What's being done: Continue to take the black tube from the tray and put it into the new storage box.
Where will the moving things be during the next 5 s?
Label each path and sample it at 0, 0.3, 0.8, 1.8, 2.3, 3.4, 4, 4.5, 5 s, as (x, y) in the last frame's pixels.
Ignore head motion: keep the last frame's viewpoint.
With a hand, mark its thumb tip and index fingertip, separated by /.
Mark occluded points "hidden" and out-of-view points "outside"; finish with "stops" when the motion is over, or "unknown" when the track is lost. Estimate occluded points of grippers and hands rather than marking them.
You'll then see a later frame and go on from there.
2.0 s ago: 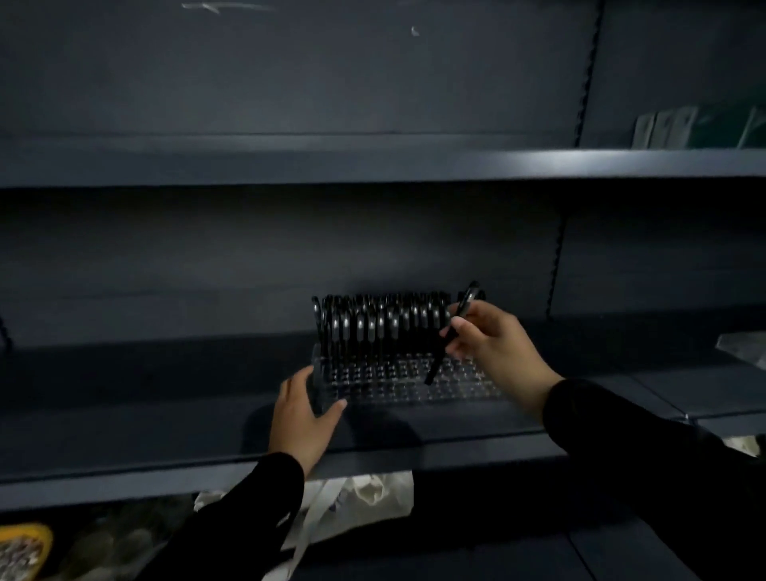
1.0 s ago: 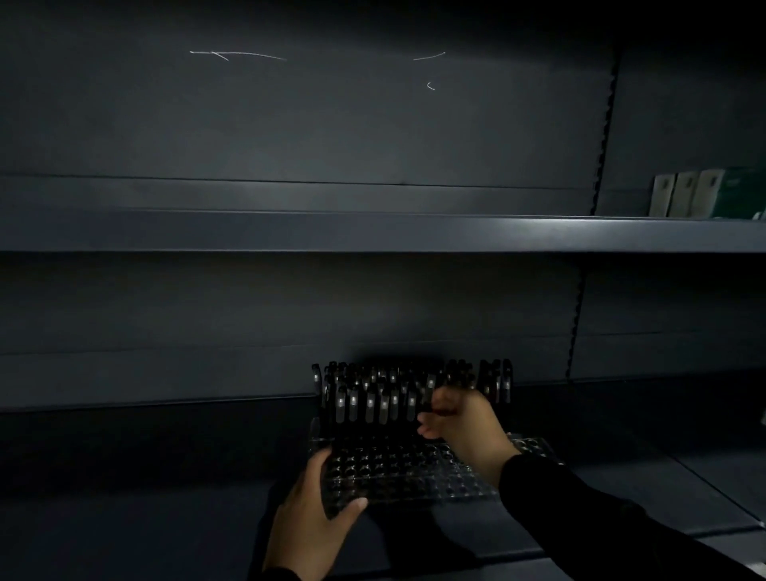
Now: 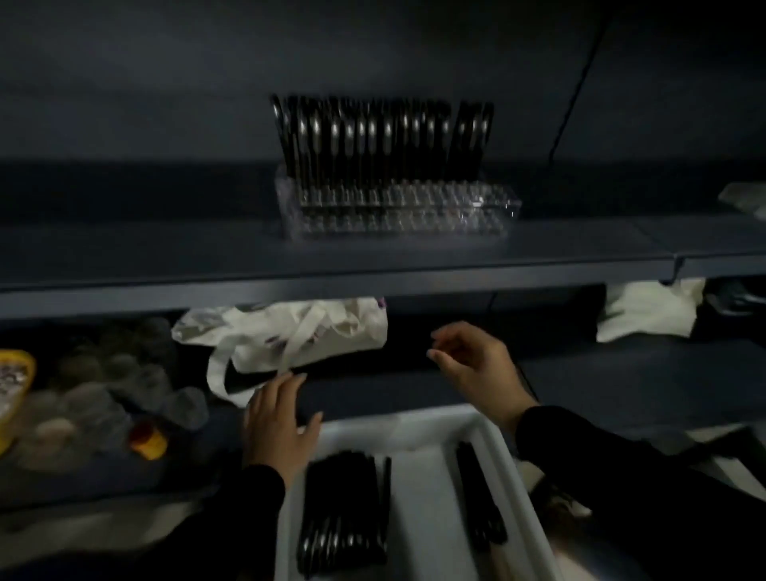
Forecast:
black pen: (387, 503) (387, 503) (390, 504) (456, 156) (424, 94) (406, 159) stops
black pen: hidden hidden hidden hidden hidden (412, 498) (421, 505) (405, 473) (483, 212)
left hand: (320, 407)/(302, 377) (313, 473)/(284, 443) (304, 476)/(288, 448) (299, 232)/(280, 200) (328, 221)/(307, 178) (327, 402)/(313, 353) (308, 492)/(291, 452) (321, 484)/(276, 442) (310, 281)/(281, 245)
right hand: (431, 357)/(432, 348) (422, 476)/(413, 462) (380, 512)/(354, 499) (454, 162)/(448, 166) (418, 107)/(417, 109) (426, 372)/(429, 365) (402, 515)/(392, 511) (417, 468)/(402, 467) (471, 219)/(489, 214)

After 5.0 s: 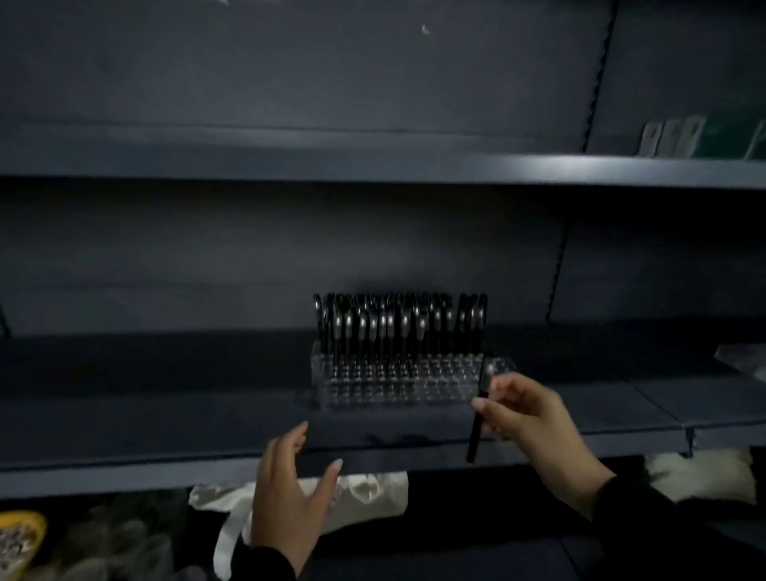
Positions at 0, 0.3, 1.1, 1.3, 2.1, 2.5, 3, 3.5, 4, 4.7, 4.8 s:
black pen: (480, 413) (489, 347) (432, 327) (425, 340) stops
black pen: hidden hidden hidden hidden outside outside outside (468, 430) (465, 309) (437, 339) (438, 340)
left hand: (336, 458)/(312, 423) (341, 392)/(318, 361) (355, 402)/(337, 359) (356, 399)/(336, 357) outside/(322, 580) outside outside (340, 477)/(320, 432) (359, 399)/(338, 360) stops
right hand: (475, 406)/(489, 404) (494, 328)/(493, 337) (430, 325)/(429, 324) (430, 350)/(430, 345) outside outside outside (463, 430)/(467, 433) (466, 309)/(462, 311) (434, 345)/(441, 349) (441, 347)/(444, 349)

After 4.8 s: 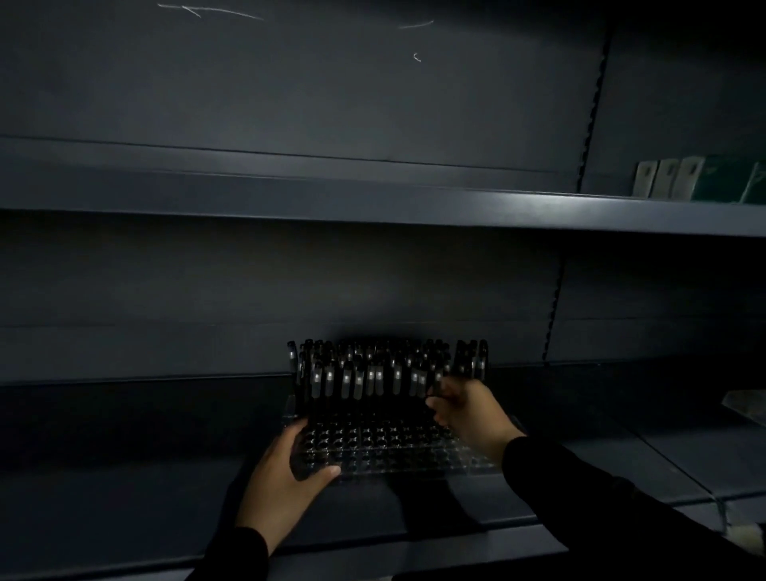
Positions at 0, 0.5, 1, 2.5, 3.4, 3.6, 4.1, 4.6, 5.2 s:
black pen: hidden hidden outside (463, 514) (460, 375) (446, 400) stops
left hand: (337, 473)/(312, 420) outside/(309, 563) outside outside/(290, 517) (333, 479)/(318, 426) (333, 477)/(316, 427) outside/(322, 559) outside outside
right hand: (437, 405)/(441, 407) (445, 540)/(447, 530) outside (459, 499)/(450, 493) (459, 374)/(459, 385) (445, 407)/(447, 416) (444, 508)/(442, 485) outside outside

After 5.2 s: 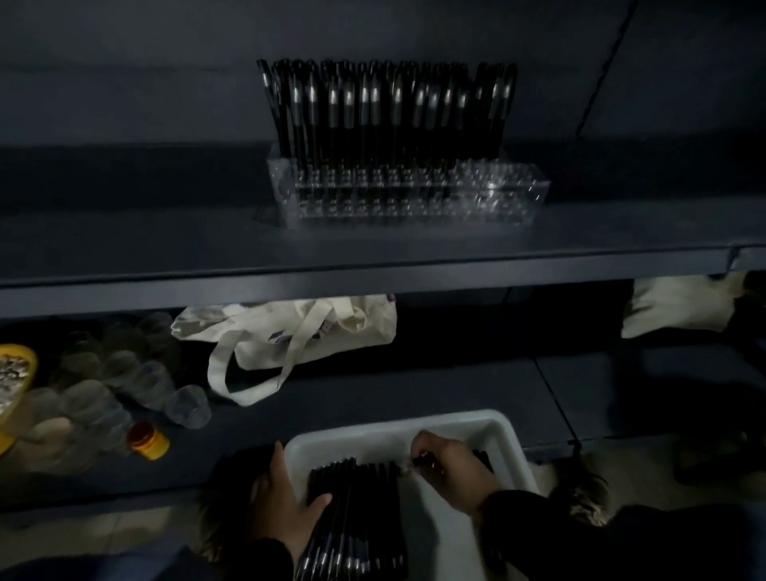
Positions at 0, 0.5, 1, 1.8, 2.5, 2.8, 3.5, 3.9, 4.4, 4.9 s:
black pen: (418, 461) (485, 253) (550, 49) (481, 127) (478, 136) stops
black pen: hidden hidden hidden hidden hidden (397, 506) (419, 492) (454, 390) (547, 93) (515, 90)
left hand: (330, 485)/(270, 437) (325, 369)/(281, 318) (323, 217)/(284, 173) (331, 211)/(294, 163) (337, 428)/(277, 370) (323, 490)/(288, 468) (323, 499)/(290, 477) (325, 440)/(283, 395) (308, 206)/(262, 161) (325, 216)/(300, 170)
right hand: (422, 462)/(410, 471) (480, 253)/(475, 258) (535, 52)/(540, 54) (464, 144)/(470, 147) (479, 409)/(460, 402) (452, 487)/(434, 473) (406, 508)/(403, 513) (461, 395)/(452, 394) (534, 95)/(549, 86) (511, 104)/(501, 103)

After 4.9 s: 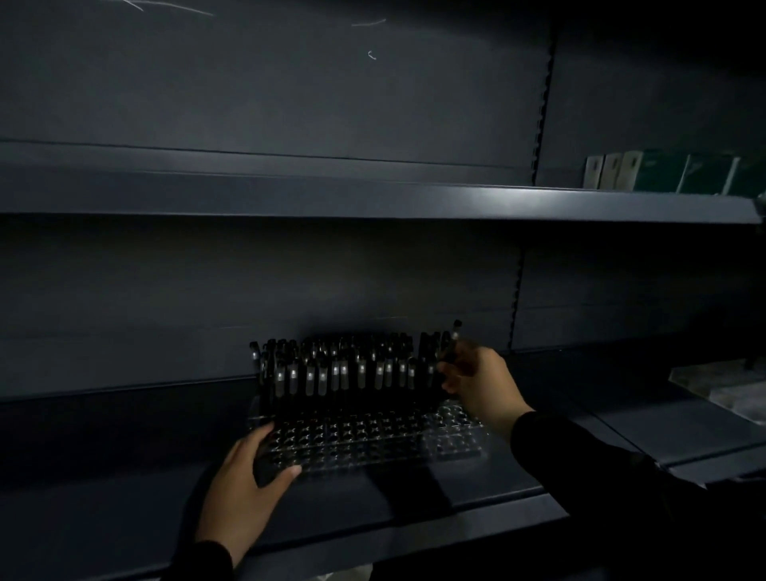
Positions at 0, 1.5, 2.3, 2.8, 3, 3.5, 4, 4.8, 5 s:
black pen: (449, 362) (438, 393) stops
black pen: outside outside outside outside (481, 442) (467, 356) (457, 357) (449, 394) (449, 394)
left hand: (297, 471)/(276, 424) outside outside outside/(249, 568) (281, 500)/(246, 456) (304, 472)/(284, 425) (301, 472)/(285, 428) (289, 490)/(250, 434) outside/(250, 563)
right hand: (449, 370)/(441, 368) outside outside outside (467, 427)/(487, 442) (462, 357)/(461, 356) (457, 363)/(457, 362) (450, 409)/(461, 389) (458, 481)/(456, 469)

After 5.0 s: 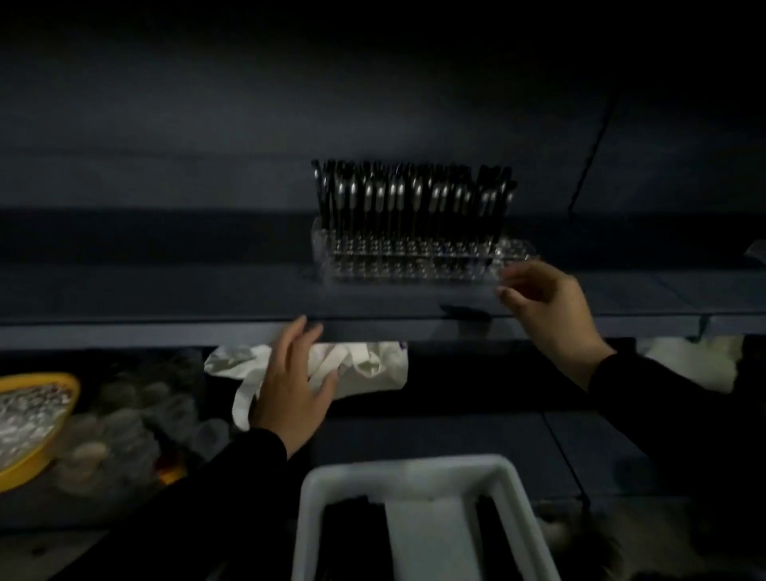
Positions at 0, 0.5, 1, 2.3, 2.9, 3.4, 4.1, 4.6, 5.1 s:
black pen: hidden hidden (395, 556) (537, 214) (535, 198) (513, 217) (512, 224) stops
left hand: (332, 367)/(320, 326) (328, 524)/(295, 473) (336, 523)/(294, 473) (336, 277)/(307, 246) (351, 273)/(340, 235) (349, 275)/(334, 240) (346, 459)/(323, 408) (341, 530)/(300, 469) (342, 513)/(299, 465)
right hand: (498, 288)/(498, 280) (411, 526)/(397, 525) (377, 554)/(364, 548) (536, 200)/(536, 207) (537, 190)/(527, 189) (520, 209)/(511, 202) (452, 375)/(453, 361) outside/(373, 575) (390, 547)/(376, 535)

